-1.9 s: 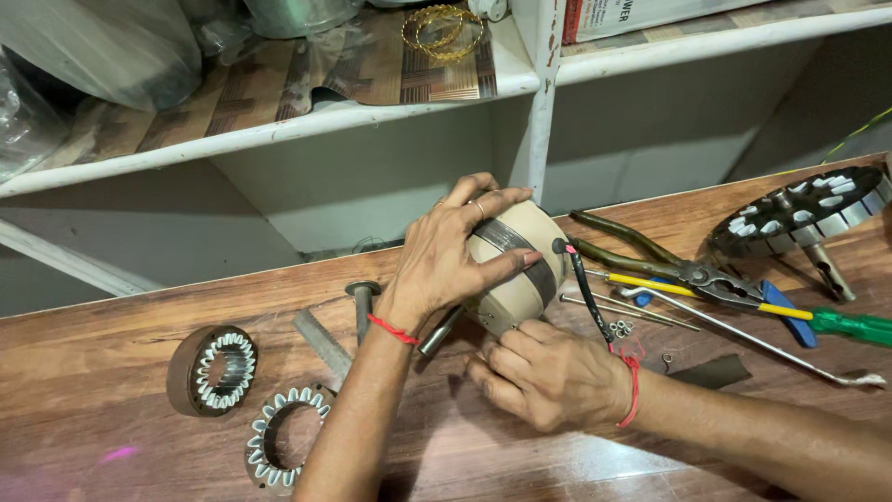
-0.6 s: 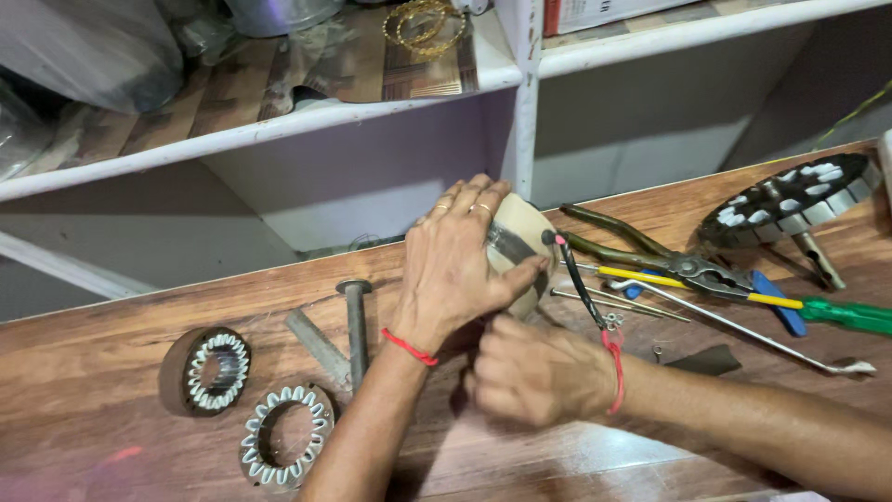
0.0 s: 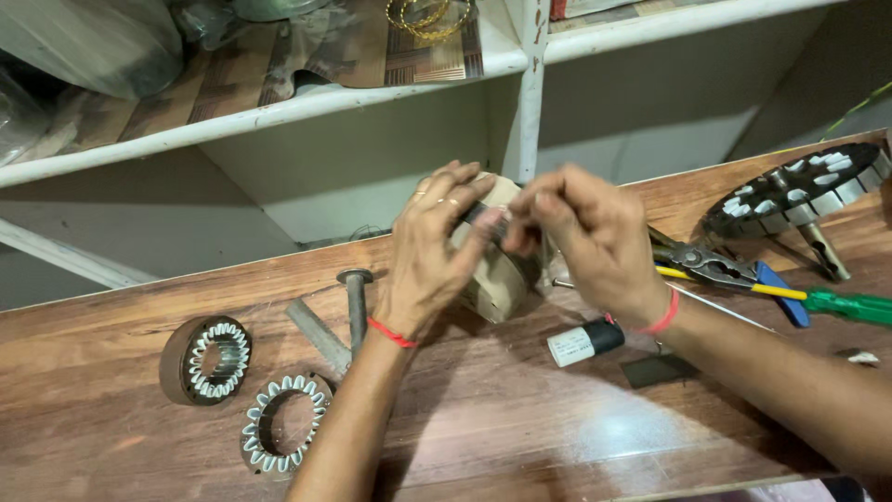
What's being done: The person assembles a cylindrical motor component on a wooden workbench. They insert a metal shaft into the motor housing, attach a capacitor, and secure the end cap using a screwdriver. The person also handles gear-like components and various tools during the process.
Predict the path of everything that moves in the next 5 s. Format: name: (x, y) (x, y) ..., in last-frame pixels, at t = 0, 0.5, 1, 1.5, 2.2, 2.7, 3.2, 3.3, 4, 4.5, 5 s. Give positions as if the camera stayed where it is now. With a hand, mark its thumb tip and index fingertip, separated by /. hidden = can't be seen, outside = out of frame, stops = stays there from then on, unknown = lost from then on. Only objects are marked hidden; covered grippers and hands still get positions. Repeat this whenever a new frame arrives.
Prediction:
beige cylindrical motor: (493, 258) (491, 244) (483, 242) (483, 248) (508, 263) (501, 251) stops
long thin bolt: (498, 321) (495, 233) (372, 199) (392, 212) (442, 201) (413, 322) (450, 338) (449, 339) (427, 340) (440, 345) (439, 347)
left hand: (504, 212)/(492, 172) (506, 249)/(500, 244) (374, 205)/(391, 231) (396, 229)/(413, 244) (429, 233)/(444, 219) (384, 348)/(399, 335) (418, 362)/(439, 330) (417, 363)/(437, 331) (433, 341)/(429, 333) (397, 379)/(420, 350) (389, 377)/(408, 352)
right hand: (538, 205)/(519, 215) (522, 180)/(519, 199) (559, 227)/(518, 188) (525, 306)/(512, 193) (510, 247)/(536, 184) (485, 213)/(530, 186) (484, 211)/(527, 191) stops

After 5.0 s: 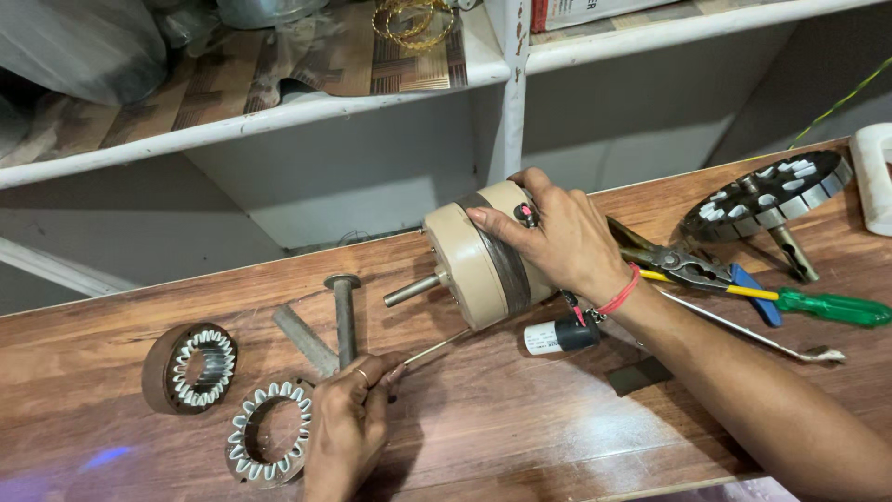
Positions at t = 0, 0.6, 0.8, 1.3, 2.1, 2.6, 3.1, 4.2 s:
long thin bolt: (432, 350) (436, 348) (436, 349) (433, 344) (446, 350) (464, 340) (452, 332) (434, 318)
left hand: (382, 381)/(401, 355) (384, 387)/(400, 356) (385, 381)/(401, 356) (377, 387)/(395, 358) (388, 392)/(415, 361) (434, 358)/(443, 353) (429, 339)/(432, 336) (420, 320)/(423, 322)
right hand: (477, 213)/(515, 196) (477, 215)/(518, 196) (477, 217)/(515, 198) (478, 216)/(517, 195) (484, 209)/(512, 198) (485, 211)/(517, 200) (542, 213)/(522, 226) (539, 258)/(550, 262)

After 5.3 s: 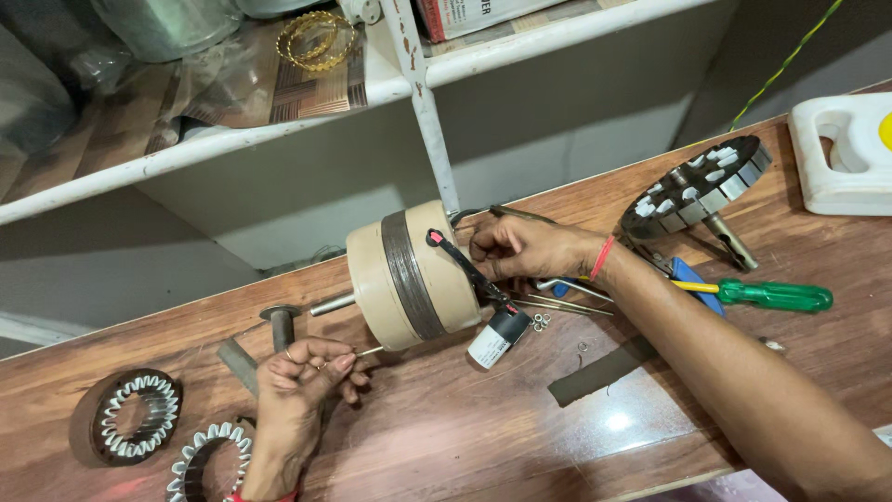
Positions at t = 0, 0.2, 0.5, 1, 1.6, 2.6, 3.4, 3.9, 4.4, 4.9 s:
beige cylindrical motor: (414, 276) (416, 277) (413, 277) (412, 275) (414, 276) (411, 278) (411, 271) (404, 290) (395, 281) (382, 274)
black and white capacitor: (499, 336) (499, 336) (499, 336) (499, 336) (499, 336) (499, 336) (497, 335) (495, 362) (450, 359) (433, 348)
left hand: (346, 362)/(348, 354) (367, 357)/(371, 343) (355, 348)/(362, 337) (346, 350)/(349, 348) (364, 356)/(364, 355) (382, 348)/(385, 357) (470, 304)/(349, 229) (430, 324)/(340, 239) (401, 310)/(318, 226) (359, 296)/(307, 223)
right hand: (476, 279)/(489, 280) (477, 279)/(484, 279) (474, 279)/(484, 281) (475, 277)/(483, 278) (479, 279)/(485, 277) (473, 286)/(480, 283) (484, 283)/(483, 281) (509, 285)/(503, 281) (520, 301)/(515, 292) (538, 344)/(556, 321)

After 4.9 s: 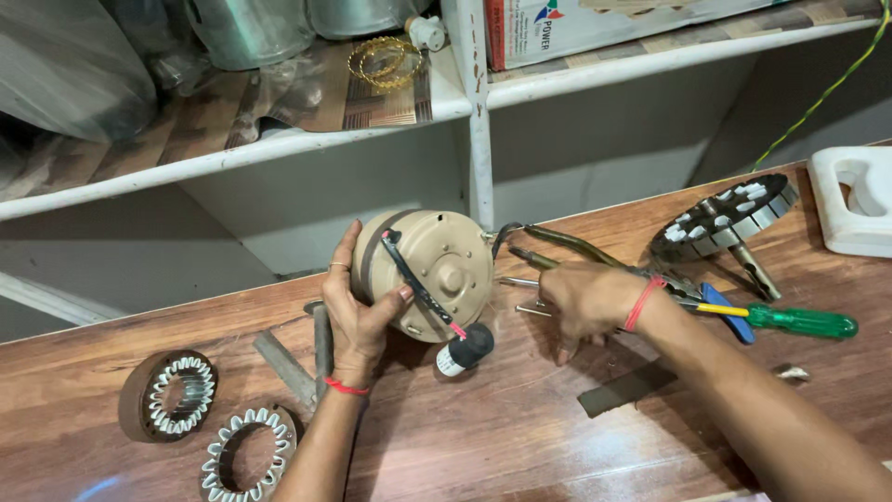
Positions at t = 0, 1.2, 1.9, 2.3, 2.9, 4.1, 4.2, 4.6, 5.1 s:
beige cylindrical motor: (425, 275) (437, 275) (444, 264) (447, 259) (463, 264) (460, 264) (456, 267) (440, 266) (439, 267)
black and white capacitor: (464, 350) (465, 354) (507, 327) (510, 334) (521, 337) (522, 340) (521, 343) (487, 331) (481, 334)
long thin bolt: hidden (423, 316) (465, 299) (468, 299) hidden hidden hidden (418, 310) (413, 306)
left hand: (404, 292)/(358, 222) (425, 276)/(382, 212) (458, 256)/(378, 216) (462, 254)/(382, 216) (502, 285)/(408, 216) (502, 306)/(388, 229) (492, 310)/(385, 229) (416, 284)/(375, 224) (410, 281)/(381, 222)
right hand: (565, 353)/(583, 332) (547, 322)/(533, 320) (505, 290)/(499, 279) (482, 312)/(482, 292) (570, 386)/(556, 364) (571, 357)/(575, 332) (571, 356)/(576, 333) (571, 248)/(577, 242) (546, 276)/(550, 272)

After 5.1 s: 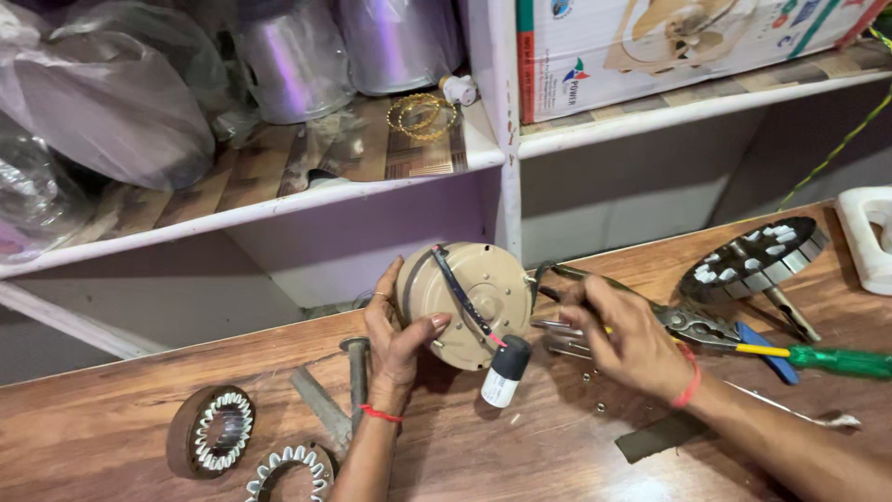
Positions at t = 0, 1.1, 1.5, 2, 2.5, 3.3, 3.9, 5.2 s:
beige cylindrical motor: (464, 304) (483, 277) (485, 283) (458, 300) stops
black and white capacitor: (506, 371) (401, 378) (371, 366) (355, 361) (355, 359) (359, 364) (360, 362) (348, 363)
long thin bolt: (439, 343) hidden hidden (442, 334) (458, 333) (464, 336) (466, 337) (440, 333)
small metal nut: hidden hidden hidden hidden (466, 339) (466, 338) (464, 340) (439, 333)
left hand: (437, 318)/(406, 260) (446, 300)/(414, 253) (434, 303)/(412, 261) (439, 311)/(408, 261) (453, 309)/(398, 265) (465, 313)/(400, 265) (461, 311)/(399, 266) (437, 308)/(407, 274)
right hand: (571, 313)/(575, 310) (401, 332)/(401, 339) (384, 344)/(398, 331) (501, 285)/(510, 288) (482, 353)/(480, 344) (470, 350)/(479, 338) (474, 347)/(483, 331) (597, 352)/(595, 339)

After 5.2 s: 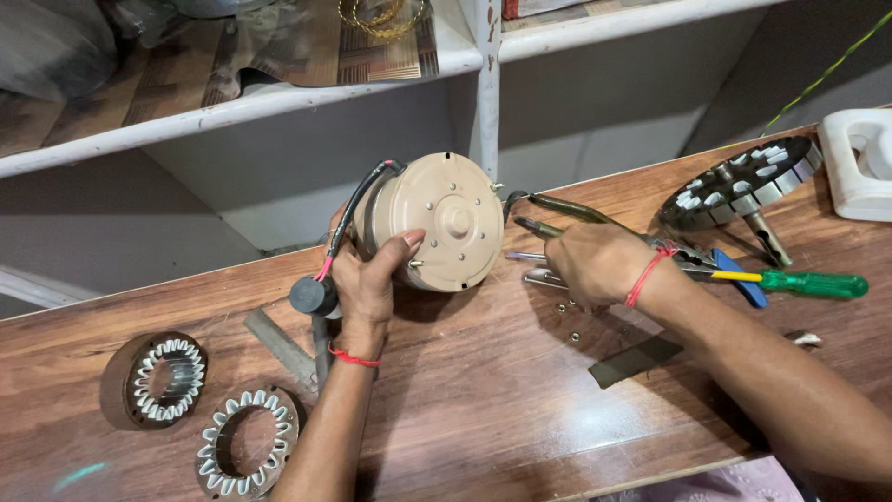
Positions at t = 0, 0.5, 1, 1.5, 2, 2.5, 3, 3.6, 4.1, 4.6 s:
black and white capacitor: (312, 296) (312, 288) (313, 283) (311, 276) stops
left hand: (411, 235)/(377, 199) (415, 243)/(378, 188) (419, 250)/(385, 183) (414, 244)/(382, 179) (407, 248)/(386, 185) (405, 246)/(384, 185) (401, 240)/(385, 190) (410, 246)/(383, 180) stops
right hand: (579, 284)/(578, 271) (593, 279)/(595, 282) (597, 312)/(585, 300) (594, 308)/(592, 294) (570, 249)/(585, 249) (522, 199)/(526, 209) (538, 264)/(542, 264) (507, 214)/(528, 212) (518, 220)/(525, 212) (511, 226)/(523, 206)

